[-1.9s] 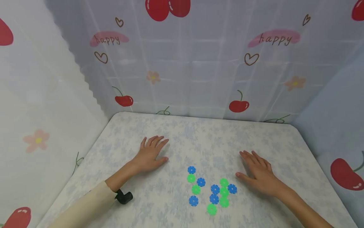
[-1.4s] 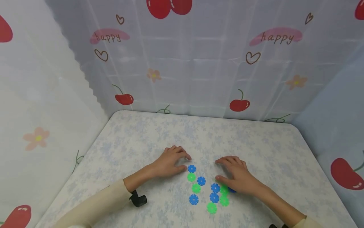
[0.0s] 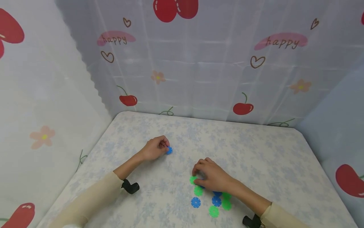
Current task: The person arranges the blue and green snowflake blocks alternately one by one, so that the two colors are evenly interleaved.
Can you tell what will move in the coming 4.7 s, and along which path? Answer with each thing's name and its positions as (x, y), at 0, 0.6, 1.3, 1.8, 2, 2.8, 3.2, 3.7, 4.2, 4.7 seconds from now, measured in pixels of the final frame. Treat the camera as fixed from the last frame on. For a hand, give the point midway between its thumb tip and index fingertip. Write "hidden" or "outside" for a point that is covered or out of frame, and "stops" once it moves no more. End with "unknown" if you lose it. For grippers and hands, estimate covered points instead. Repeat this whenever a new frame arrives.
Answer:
blue snowflake block: (169, 151) (169, 141) stops
green snowflake block: (193, 180) (193, 180) (189, 178) (185, 157) (183, 153) (180, 144) (177, 144) (175, 144) stops
left hand: (170, 148) (169, 139) (170, 142) stops
right hand: (194, 180) (195, 180) (191, 176) (187, 155) (185, 151) (181, 144) (178, 144) (176, 144) (175, 144) (179, 147)

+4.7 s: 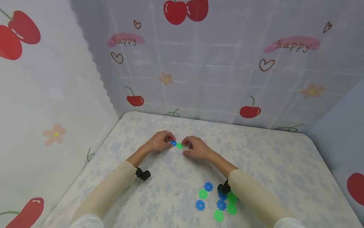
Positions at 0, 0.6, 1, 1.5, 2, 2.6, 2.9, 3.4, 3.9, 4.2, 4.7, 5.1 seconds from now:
blue snowflake block: (208, 187) (208, 187) (208, 187) (208, 187) (208, 178) (201, 164) (199, 157) (193, 149) (189, 147) stops
left hand: (175, 143) (176, 144) (181, 145) stops
right hand: (184, 149) (198, 171) (208, 183) (210, 187) (210, 177) (204, 163) (201, 156) (195, 147) (190, 146) stops

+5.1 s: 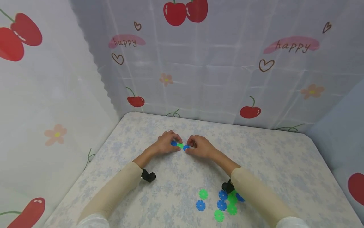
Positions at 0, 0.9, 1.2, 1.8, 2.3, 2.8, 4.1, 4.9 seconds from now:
green snowflake block: (203, 194) (203, 194) (203, 193) (203, 193) (203, 185) (202, 178) (198, 163) (196, 154)
right hand: (189, 148) (203, 189) (203, 193) (204, 192) (204, 185) (203, 178) (200, 163) (197, 154)

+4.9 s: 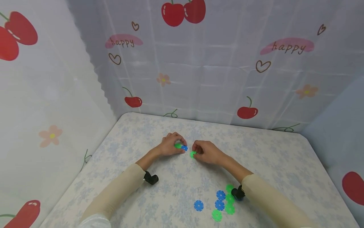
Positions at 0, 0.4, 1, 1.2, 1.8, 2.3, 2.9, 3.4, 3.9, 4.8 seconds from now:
blue snowflake block: (198, 206) (198, 206) (198, 206) (198, 206) (198, 206) (198, 206) (198, 206) (199, 204) (200, 197) (202, 185)
right hand: (195, 154) (193, 151) (192, 151) (192, 151) (194, 154) (201, 175) (200, 198) (199, 204) (200, 198) (201, 186)

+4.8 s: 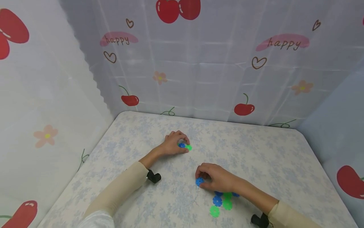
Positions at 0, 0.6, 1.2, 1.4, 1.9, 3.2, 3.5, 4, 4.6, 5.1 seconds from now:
blue snowflake block: (200, 182) (200, 175) (200, 168) (200, 166) (198, 159) (196, 149) stops
right hand: (199, 183) (199, 176) (199, 169) (200, 167) (199, 160) (196, 150) (196, 150) (200, 151) (216, 176) (227, 185)

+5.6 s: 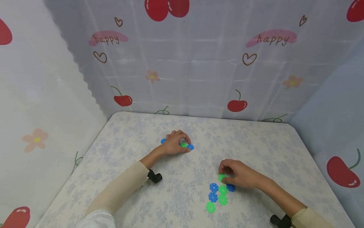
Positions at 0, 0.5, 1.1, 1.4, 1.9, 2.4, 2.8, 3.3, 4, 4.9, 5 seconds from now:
green snowflake block: (222, 177) (218, 172) (211, 162) (208, 158) (202, 152) (198, 149) stops
left hand: (191, 147) (191, 147) (191, 147) (191, 147) (191, 147) (191, 147) (192, 147) (192, 147) (192, 148) (199, 149) (199, 149)
right hand: (222, 178) (218, 172) (212, 163) (208, 159) (203, 152) (199, 149) (199, 149) (198, 149) (209, 168) (214, 187) (214, 187)

